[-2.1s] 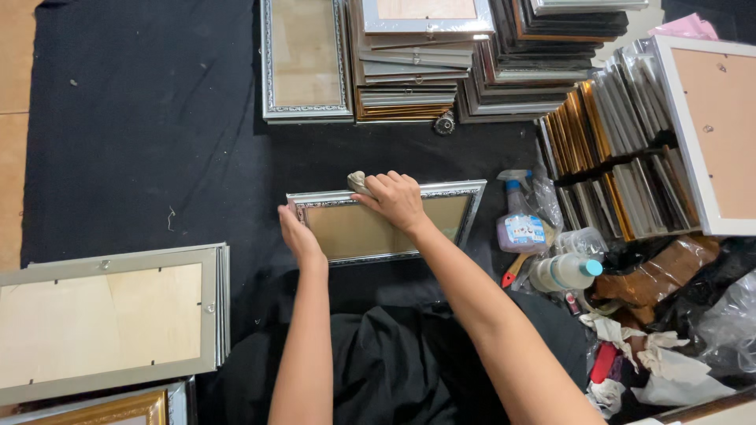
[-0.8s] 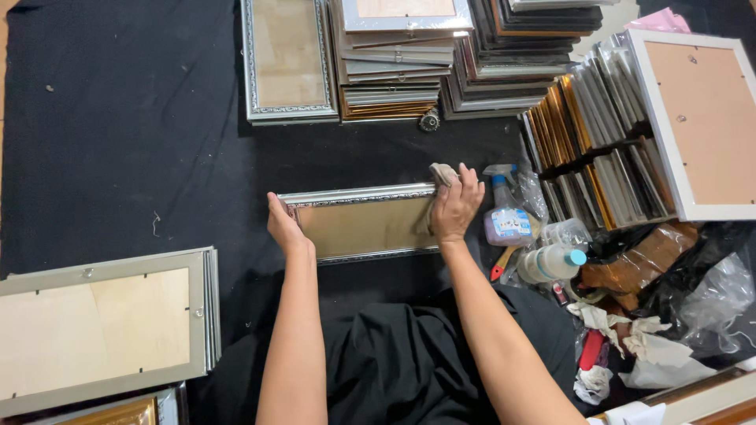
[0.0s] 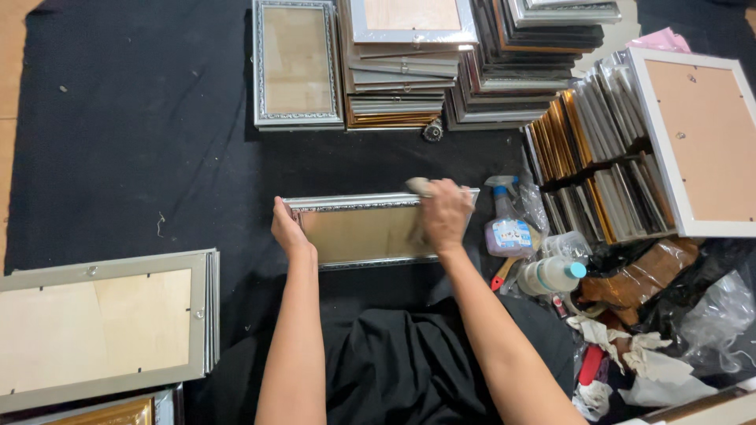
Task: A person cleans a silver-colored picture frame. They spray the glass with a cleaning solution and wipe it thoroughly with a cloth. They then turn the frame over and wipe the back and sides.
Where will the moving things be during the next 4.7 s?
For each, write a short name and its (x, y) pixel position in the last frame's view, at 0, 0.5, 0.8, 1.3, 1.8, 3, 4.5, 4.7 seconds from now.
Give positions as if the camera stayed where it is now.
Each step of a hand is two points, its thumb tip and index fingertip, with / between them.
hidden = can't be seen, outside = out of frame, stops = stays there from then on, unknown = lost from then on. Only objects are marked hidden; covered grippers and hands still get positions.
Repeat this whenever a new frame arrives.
silver ornate picture frame: (376, 230) (377, 229) (403, 213) (376, 223) (361, 227) (366, 226) (357, 213) (377, 219)
gray-beige wiping cloth: (421, 195) (456, 210) (449, 165) (358, 156) (347, 152) (399, 156) (409, 193) (387, 166)
left hand: (282, 195)/(287, 195) (278, 195)/(286, 197) (294, 240)/(310, 244) (307, 215)/(305, 213) (297, 172)/(305, 172) (296, 175)/(313, 181) (283, 197)/(288, 190) (287, 239)/(297, 233)
right hand: (425, 197)/(429, 184) (481, 189)/(472, 197) (458, 126)/(463, 138) (344, 133)/(359, 135) (355, 154)/(353, 142) (410, 148)/(413, 132) (410, 186)/(415, 187) (380, 174)/(403, 182)

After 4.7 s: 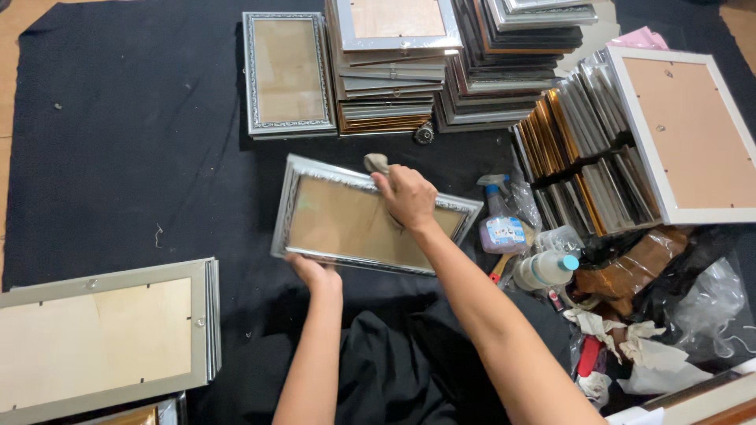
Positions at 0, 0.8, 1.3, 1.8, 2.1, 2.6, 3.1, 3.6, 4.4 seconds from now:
gray-beige wiping cloth: (378, 168) (321, 197) (392, 192) (371, 192) (406, 193) (360, 193) (456, 183) (465, 182) (348, 132)
left hand: (284, 243)/(294, 237) (267, 206)/(289, 210) (262, 207)/(288, 209) (267, 208)/(288, 208) (267, 203)/(284, 203) (261, 210)/(285, 217) (261, 201)/(287, 214) (260, 211)/(271, 220) (306, 217)/(312, 215)
right hand: (372, 176)/(394, 183) (322, 206)/(324, 192) (389, 206)/(387, 189) (371, 209)/(364, 194) (399, 202)/(398, 183) (360, 212)/(354, 194) (450, 195)/(463, 178) (468, 183)/(473, 178) (347, 143)/(361, 139)

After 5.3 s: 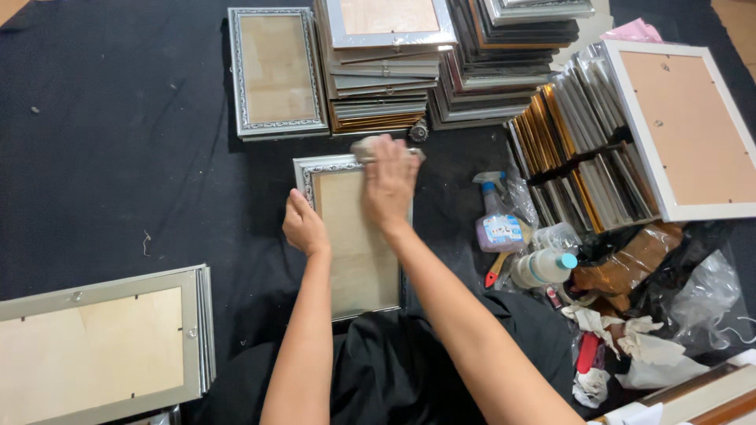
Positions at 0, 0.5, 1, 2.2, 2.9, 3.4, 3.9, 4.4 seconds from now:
silver ornate picture frame: (359, 236) (356, 236) (363, 233) (357, 233) (370, 248) (331, 229) (350, 231) (360, 237)
gray-beige wiping cloth: (372, 150) (373, 149) (391, 152) (398, 141) (415, 166) (404, 231) (414, 181) (362, 219)
left hand: (292, 190)/(302, 194) (288, 194)/(298, 198) (300, 184)/(312, 193) (291, 193)/(298, 195) (305, 206)/(315, 213) (253, 228)/(262, 230) (289, 272)/(296, 269) (316, 278)/(304, 291)
right hand: (369, 163)/(374, 141) (372, 161)/(376, 140) (390, 165)/(402, 143) (389, 147)/(406, 134) (419, 167)/(425, 166) (408, 222)/(411, 231) (424, 176)/(424, 174) (386, 199)/(390, 183)

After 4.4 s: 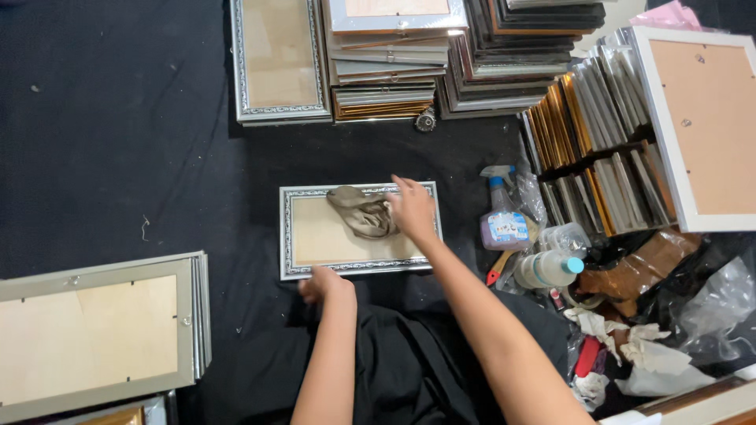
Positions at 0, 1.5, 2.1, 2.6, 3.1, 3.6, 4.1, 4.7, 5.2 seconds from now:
gray-beige wiping cloth: (361, 211) (429, 178) (358, 173) (321, 175) (280, 239) (283, 191) (279, 218) (418, 240) (376, 252)
left hand: (314, 269)/(301, 282) (431, 197)/(443, 186) (373, 179)/(372, 169) (327, 195)/(329, 181) (299, 248)/(290, 235) (304, 204)/(289, 184) (305, 233)/(288, 211) (418, 270)/(430, 254) (371, 278)/(385, 265)
right hand: (387, 192)/(392, 174) (433, 212)/(446, 195) (434, 209)/(445, 194) (430, 212)/(442, 197) (427, 214)/(439, 199) (422, 215)/(436, 199) (422, 211)/(436, 196) (443, 194)/(447, 196) (446, 197)/(445, 182)

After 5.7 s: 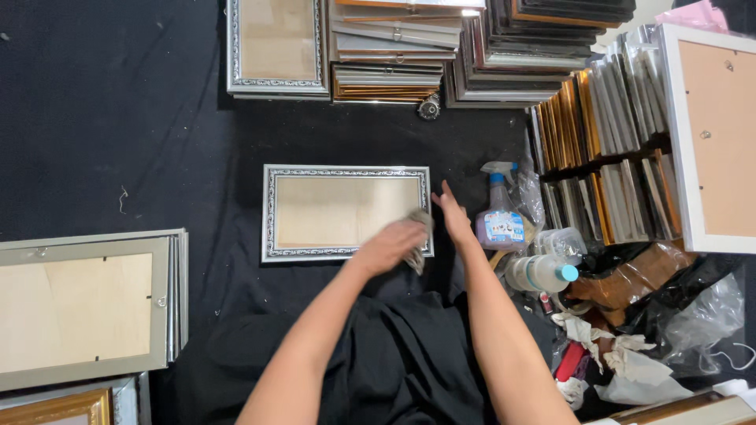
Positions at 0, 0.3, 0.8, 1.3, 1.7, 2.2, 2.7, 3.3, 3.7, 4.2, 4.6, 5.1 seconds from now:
gray-beige wiping cloth: (417, 233) (389, 202) (408, 185) (424, 177) (435, 215) (320, 181) (399, 156) (279, 178) (412, 194) (313, 214) (405, 219) (327, 240)
left hand: (412, 249)/(428, 236) (395, 216)/(399, 199) (405, 191)/(414, 183) (419, 190)/(432, 174) (436, 220)/(445, 217) (314, 195)/(324, 182) (406, 171)/(409, 151) (289, 200)/(287, 186) (401, 212)/(410, 197) (324, 225)/(326, 212) (416, 238)/(417, 221) (356, 260)/(354, 251)
right hand: (446, 194)/(444, 181) (372, 275)/(361, 257) (357, 260)/(357, 240) (357, 260)/(358, 235) (349, 263)/(355, 236) (395, 221)/(392, 201) (421, 199)/(430, 182) (427, 185)/(426, 173) (440, 188)/(437, 175) (430, 193)/(432, 180) (436, 190)/(434, 177) (433, 187)/(426, 172)

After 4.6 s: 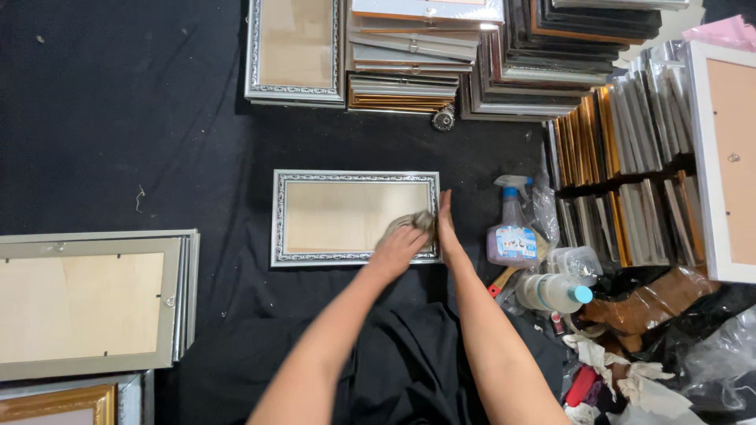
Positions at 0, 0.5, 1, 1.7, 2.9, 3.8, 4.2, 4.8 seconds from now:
gray-beige wiping cloth: (415, 227) (336, 244) (386, 241) (290, 234) (417, 200) (413, 176) (295, 164) (404, 175)
left hand: (425, 246)/(427, 230) (364, 266)/(363, 257) (391, 264)/(397, 259) (302, 237)/(301, 221) (434, 211)/(439, 196) (420, 186)/(425, 181) (305, 176)/(310, 166) (409, 185)/(410, 169)
right hand: (448, 199)/(446, 186) (444, 196)/(438, 181) (455, 195)/(444, 183) (428, 205)/(430, 187) (446, 199)/(439, 190) (439, 201)/(432, 189) (435, 198)/(425, 187) (435, 205)/(431, 192)

